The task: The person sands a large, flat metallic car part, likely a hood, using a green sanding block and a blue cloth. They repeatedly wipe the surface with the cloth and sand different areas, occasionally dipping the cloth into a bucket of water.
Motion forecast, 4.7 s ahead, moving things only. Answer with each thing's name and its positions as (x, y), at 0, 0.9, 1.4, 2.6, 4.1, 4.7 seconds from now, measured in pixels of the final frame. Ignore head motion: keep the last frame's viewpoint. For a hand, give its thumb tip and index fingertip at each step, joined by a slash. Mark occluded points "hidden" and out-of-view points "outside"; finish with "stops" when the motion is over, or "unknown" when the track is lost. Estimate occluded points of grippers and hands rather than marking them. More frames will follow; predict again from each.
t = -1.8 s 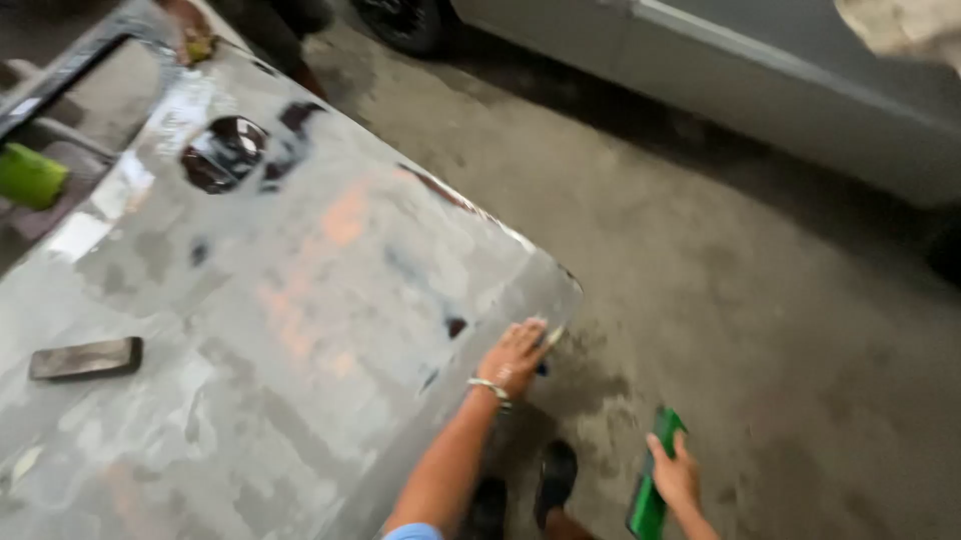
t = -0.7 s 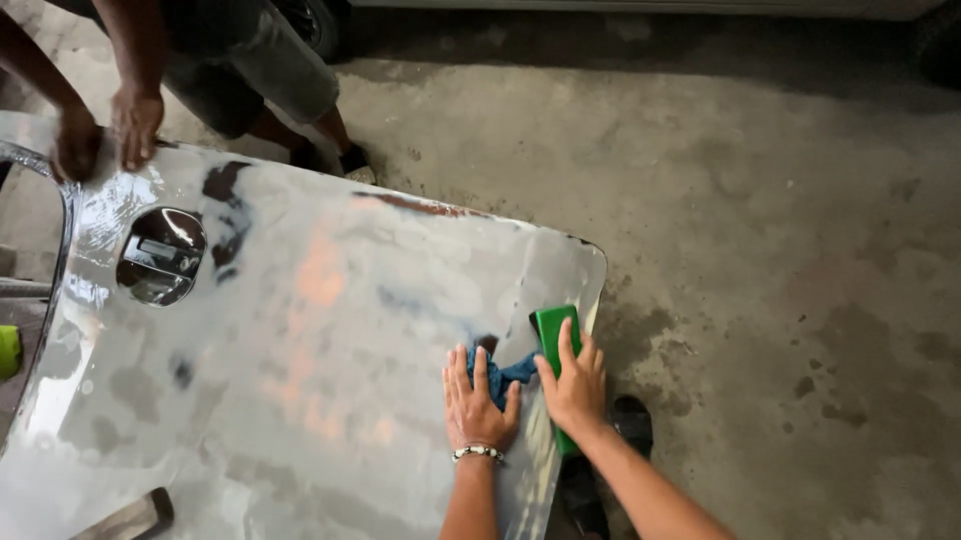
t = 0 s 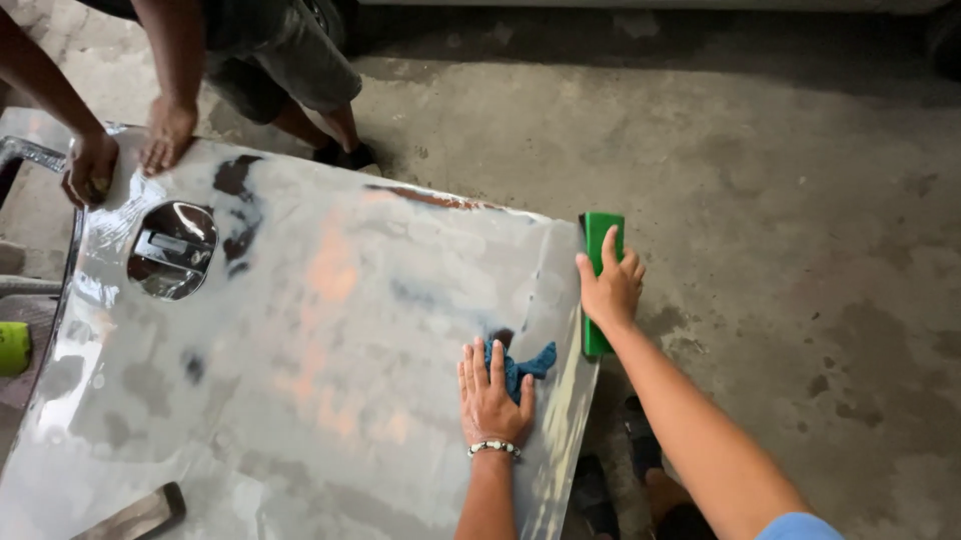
green sanding block: (601, 283) (603, 309) (621, 312) (587, 409) (556, 407) (580, 341)
blue cloth: (515, 366) (512, 368) (515, 365) (510, 359) (507, 343) (510, 337)
left hand: (526, 375)/(495, 337) (526, 379)/(500, 341) (523, 372)/(498, 336) (524, 372)/(499, 333) (521, 355)/(495, 319) (522, 354)/(495, 318)
right hand: (577, 265)/(613, 234) (582, 282)/(620, 252) (598, 287)/(632, 258) (569, 372)/(599, 340) (535, 383)/(576, 343) (561, 320)/(604, 295)

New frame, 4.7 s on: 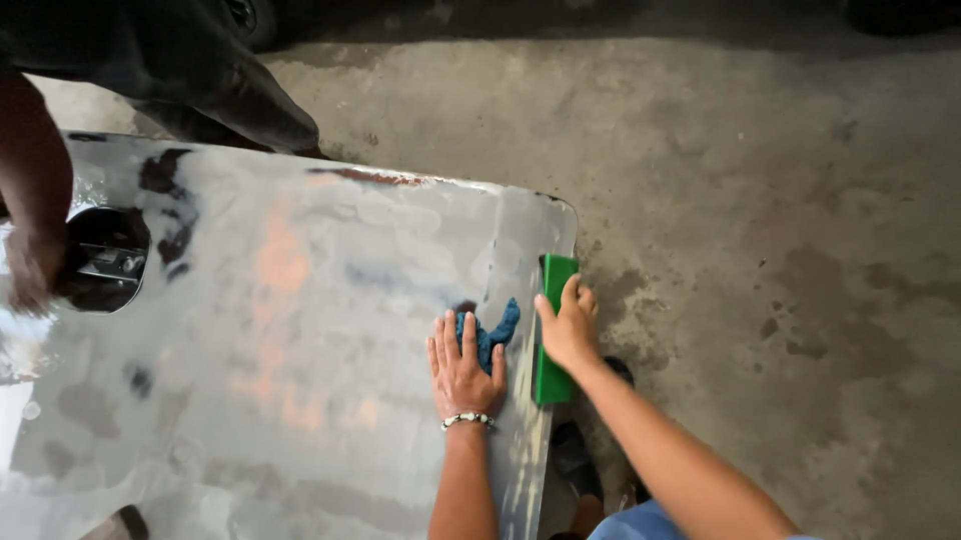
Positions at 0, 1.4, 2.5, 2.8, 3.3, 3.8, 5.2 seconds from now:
green sanding block: (556, 328) (543, 381) (565, 354) (607, 300) (640, 273) (679, 367) (574, 296)
blue cloth: (485, 333) (487, 342) (503, 357) (523, 373) (533, 338) (511, 271) (511, 286)
left hand: (498, 348)/(467, 314) (500, 351)/(469, 315) (514, 367)/(481, 332) (535, 391)/(501, 349) (619, 355)/(563, 328) (691, 370)/(646, 378) (550, 284)/(578, 338)
right hand: (535, 310)/(575, 280) (523, 358)/(560, 322) (541, 328)/(585, 289) (586, 276)/(636, 239) (622, 259)/(674, 213) (647, 366)/(606, 317) (525, 275)/(520, 313)

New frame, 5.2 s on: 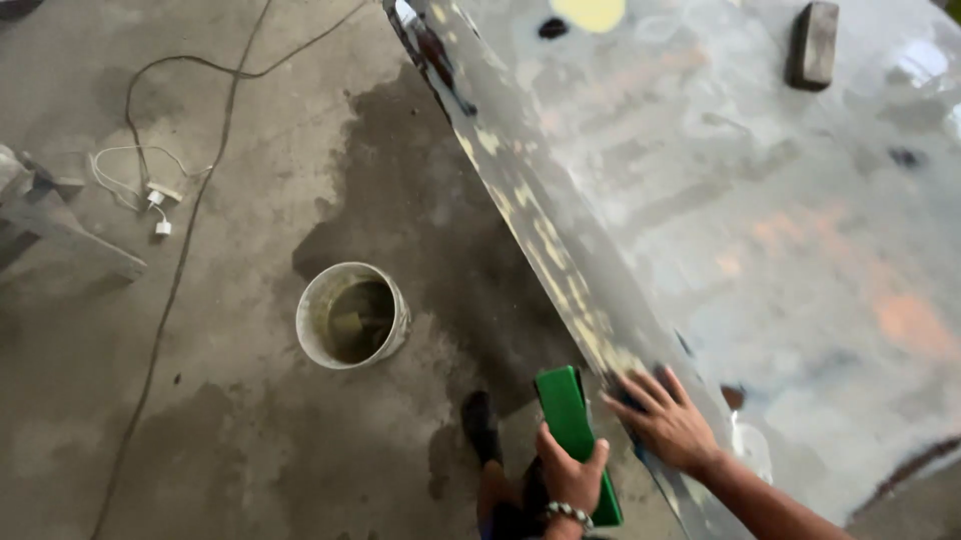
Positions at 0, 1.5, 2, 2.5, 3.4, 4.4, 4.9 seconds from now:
green sanding block: (578, 444) (590, 314) (593, 317) (608, 315) (574, 252) (557, 244) (546, 225)
blue cloth: (638, 411) (634, 269) (637, 273) (653, 292) stops
left hand: (604, 437)/(542, 413) (617, 321)/(583, 297) (615, 324)/(584, 298) (627, 324)/(599, 293) (597, 259)/(566, 233) (578, 246)/(546, 230) (568, 232)/(536, 217)
right hand: (633, 428)/(608, 396) (625, 276)/(624, 251) (628, 275)/(627, 252) (638, 310)/(647, 274) (644, 307)/(649, 267) stops

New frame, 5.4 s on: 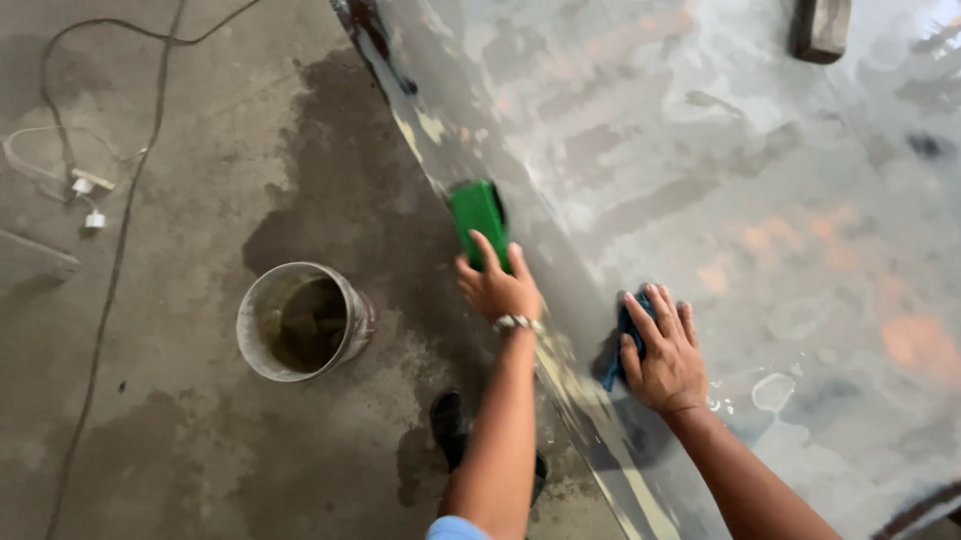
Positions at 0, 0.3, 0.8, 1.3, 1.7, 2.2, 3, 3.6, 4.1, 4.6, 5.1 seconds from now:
green sanding block: (485, 241) (558, 342) (579, 324) (577, 288) (589, 322) (588, 312) (560, 251) (592, 291) (578, 306) (585, 321) (583, 330)
left hand: (517, 251)/(479, 235) (588, 355)/(551, 326) (604, 335)/(575, 305) (600, 298)/(575, 265) (610, 326)/(592, 290) (611, 324)/(592, 288) (582, 260)/(562, 227) (608, 297)/(594, 259) (599, 325)/(581, 288) (602, 324)/(581, 288) (607, 348)/(582, 315)

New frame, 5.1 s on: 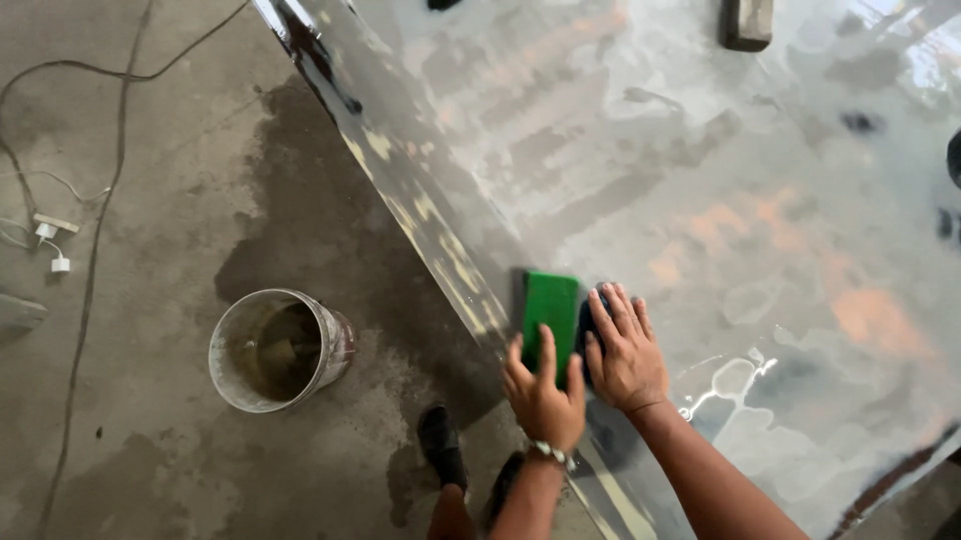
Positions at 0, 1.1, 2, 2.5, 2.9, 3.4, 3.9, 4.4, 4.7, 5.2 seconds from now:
green sanding block: (548, 341) (503, 303) (505, 307) (501, 306) (530, 344) (521, 332) (514, 343) (517, 347) (488, 291) (484, 277)
blue cloth: (598, 322) (588, 333) (590, 338) (589, 338) (592, 341) (588, 338) stops
left hand: (573, 357)/(545, 326) (535, 308)/(503, 288) (533, 315)/(501, 288) (529, 317)/(495, 290) (558, 346)/(524, 317) (552, 345)/(518, 315) (541, 349)/(507, 322) (547, 356)/(511, 332) (517, 296)/(479, 277) (516, 281)/(480, 258)

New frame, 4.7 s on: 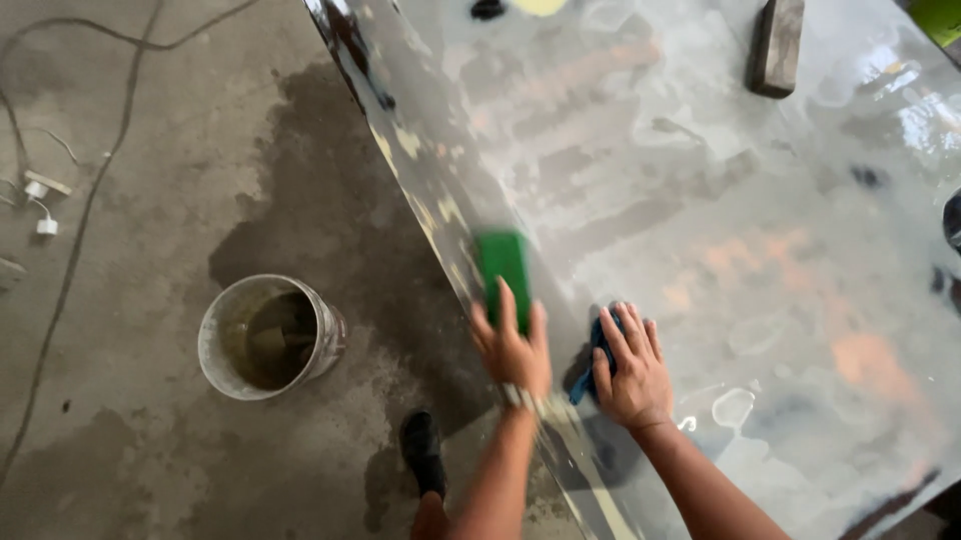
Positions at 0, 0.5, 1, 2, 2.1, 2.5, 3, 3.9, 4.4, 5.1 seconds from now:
green sanding block: (506, 294) (505, 279) (526, 311) (511, 289) (544, 348) (510, 293) (511, 280) (508, 259) (492, 255) (550, 356)
left hand: (534, 303)/(498, 279) (535, 288)/(502, 260) (556, 324)/(524, 292) (540, 298)/(509, 270) (574, 364)/(543, 330) (537, 308)/(504, 281) (540, 290)/(507, 263) (540, 272)/(509, 244) (523, 268)/(490, 246) (578, 376)/(548, 341)

